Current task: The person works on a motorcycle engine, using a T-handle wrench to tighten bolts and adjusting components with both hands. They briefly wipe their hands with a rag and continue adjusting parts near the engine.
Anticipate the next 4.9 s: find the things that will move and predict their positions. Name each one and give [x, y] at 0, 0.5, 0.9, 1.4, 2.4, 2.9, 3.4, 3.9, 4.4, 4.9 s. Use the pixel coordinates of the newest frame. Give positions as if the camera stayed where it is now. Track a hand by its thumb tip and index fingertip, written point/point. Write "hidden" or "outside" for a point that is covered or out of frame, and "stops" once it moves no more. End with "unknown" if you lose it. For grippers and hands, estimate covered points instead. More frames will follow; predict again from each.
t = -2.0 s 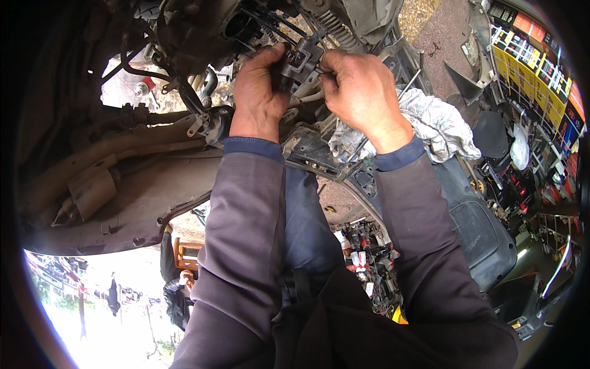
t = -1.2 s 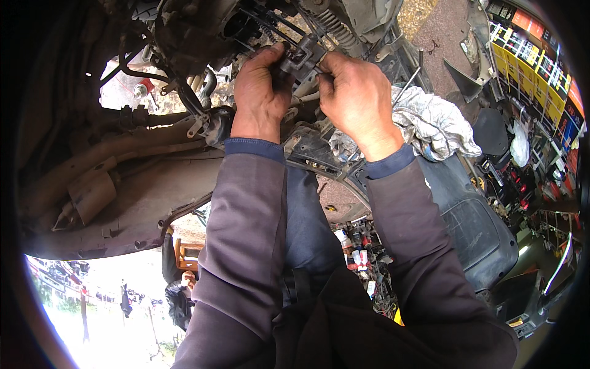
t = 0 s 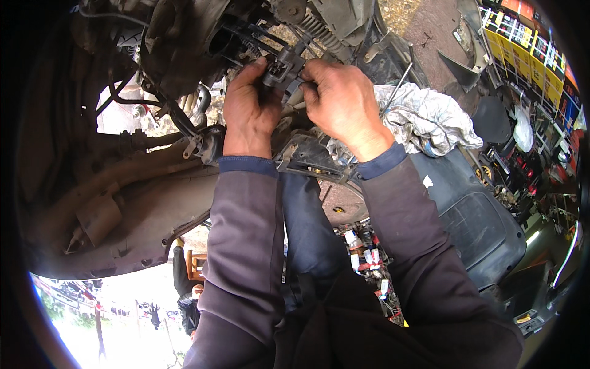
metal chain breaker tool: [283, 71] [280, 74] [284, 76] [279, 75] [267, 81] [269, 80] [271, 76] [275, 75] [267, 73] [270, 70]
left hand: [259, 62]/[261, 59] [255, 63]/[260, 59] [263, 64]/[262, 62] [258, 67]/[260, 61] [246, 75]/[254, 72] [245, 76]/[260, 73] [250, 80]/[258, 78] [259, 84]/[260, 81] [266, 82]/[261, 70] [271, 74]/[266, 67]
right hand: [312, 87]/[312, 78] [306, 91]/[310, 84] [296, 93]/[298, 60] [275, 90]/[275, 68] [264, 94]/[261, 76] [265, 91]/[261, 79] [265, 87]/[259, 76] [270, 89]/[264, 72] [273, 81]/[270, 66] [286, 80]/[291, 57]

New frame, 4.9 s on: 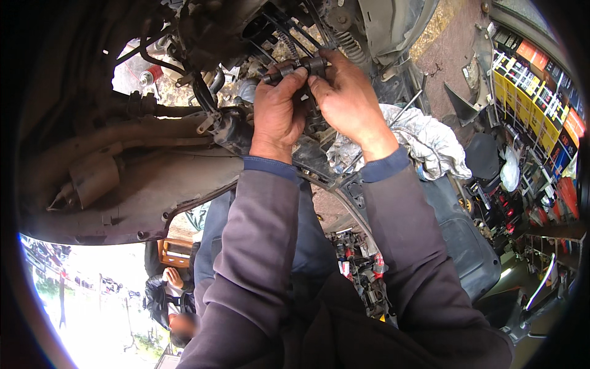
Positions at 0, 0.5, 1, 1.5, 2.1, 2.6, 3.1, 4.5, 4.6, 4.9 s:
left hand: [301, 72]/[297, 63] [308, 55]/[316, 59] [314, 45]/[327, 39] [317, 38]/[320, 35] [327, 64]/[317, 62] [320, 61]/[313, 56] [320, 69]/[311, 65] [319, 69]/[313, 64] [319, 69]/[313, 64] [315, 70]/[307, 68]
right hand: [315, 80]/[322, 60] [292, 63]/[284, 51] [329, 32]/[313, 20] [329, 32]/[308, 20] [294, 65]/[284, 53] [295, 66]/[289, 54] [294, 75]/[284, 61] [291, 78]/[288, 65] [291, 78]/[288, 64] [301, 56]/[301, 44]

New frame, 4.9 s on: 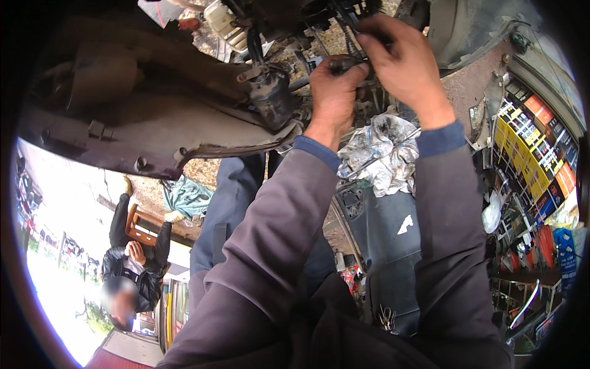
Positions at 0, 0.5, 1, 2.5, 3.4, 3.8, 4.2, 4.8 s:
metal chain breaker tool: [347, 65] [352, 73] [343, 74] [354, 75] [356, 73] [358, 76] [358, 75] [363, 72]
T-handle socket wrench: [383, 154] [383, 154] [383, 154] [383, 154] [383, 154] [383, 154] [383, 154] [404, 155]
engine timing chain: [348, 35] [348, 40] [342, 42] [350, 46] [352, 44] [355, 47] [360, 55] [360, 52]
left hand: [363, 65]/[356, 61] [325, 59]/[342, 61] [319, 61]/[336, 60] [335, 71]/[332, 75] [339, 69]/[340, 79] [340, 72]/[344, 82] [382, 160]/[382, 156] [387, 171]/[391, 155]
right hand: [365, 45]/[365, 36] [375, 70]/[369, 65] [355, 73]/[348, 69] [373, 65]/[356, 56] [375, 60]/[358, 54] stops

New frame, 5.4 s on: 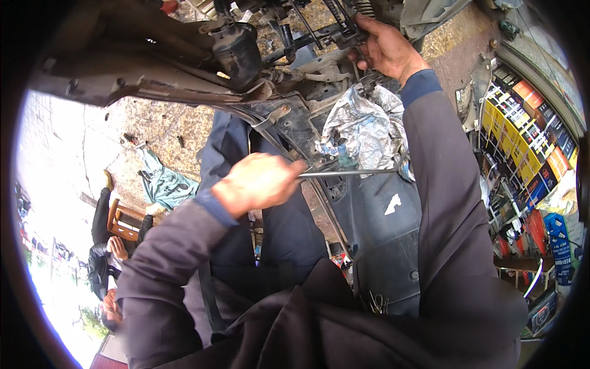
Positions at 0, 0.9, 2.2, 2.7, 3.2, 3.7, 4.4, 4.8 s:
metal chain breaker tool: [345, 35] [362, 35] hidden hidden hidden [350, 31] [343, 33] [343, 33]
T-handle socket wrench: [324, 173] [133, 170] [188, 95] [196, 118] [240, 142] [294, 135] [329, 183] [350, 180]
engine timing chain: [336, 13] [345, 2] hidden hidden hidden [346, 11] hidden hidden
left hand: [294, 183]/[288, 175] [147, 168]/[155, 163] [197, 84]/[199, 85] [195, 104]/[192, 101] [204, 129]/[188, 132] [246, 125]/[212, 133] [277, 159]/[240, 146] [296, 145]/[259, 127]
right hand: [358, 19]/[344, 24] [371, 17]/[356, 25] [431, 35]/[410, 35] [427, 28]/[406, 30] [382, 16]/[362, 23] [364, 16]/[348, 23] [356, 18]/[345, 24] [358, 17]/[343, 24]

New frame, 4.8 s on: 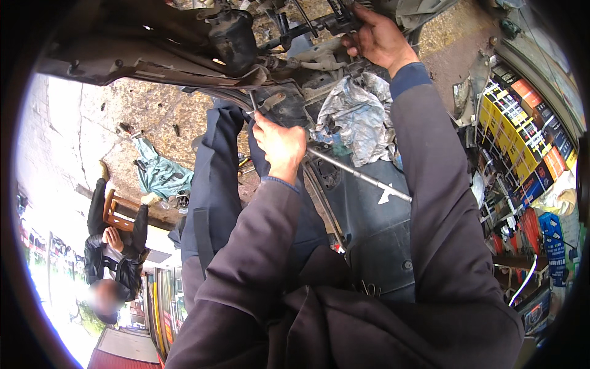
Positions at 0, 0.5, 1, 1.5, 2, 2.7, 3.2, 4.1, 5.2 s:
metal chain breaker tool: [339, 22] [343, 20] [340, 24] [353, 22] [353, 20] [353, 20] [352, 22] [349, 22] [345, 21]
T-handle socket wrench: [343, 167] [344, 157] [322, 105] [286, 94] [289, 94] [287, 94] [282, 94] [254, 92] [248, 97]
left hand: [291, 132]/[253, 114] [280, 115]/[266, 115] [238, 127]/[239, 127] [224, 147]/[221, 144] [228, 151]/[226, 147] [225, 153]/[223, 149] [217, 154]/[213, 151] [184, 174]/[179, 160] [174, 196]/[179, 179]
right hand: [355, 7]/[340, 13] [359, 8]/[338, 14] [357, 8]/[342, 8] outside/[348, 8] outside/[356, 10] outside/[355, 10] outside/[354, 9] [356, 3]/[353, 13] outside/[349, 12]

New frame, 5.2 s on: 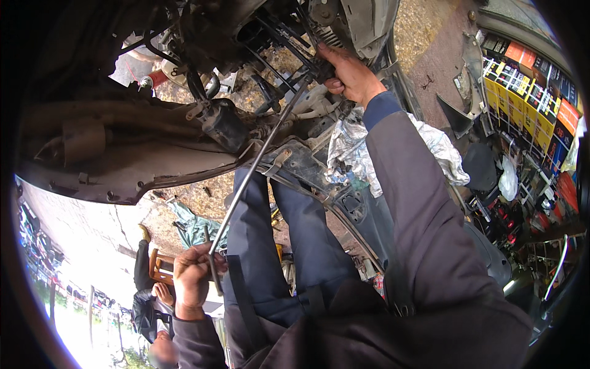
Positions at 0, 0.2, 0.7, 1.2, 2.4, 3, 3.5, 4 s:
left hand: [210, 256]/[213, 242] [210, 256]/[203, 237] [203, 250]/[199, 241] [212, 251]/[199, 233] [205, 250]/[204, 236] [210, 244]/[205, 236] [198, 246]/[200, 231] [209, 248]/[206, 238]

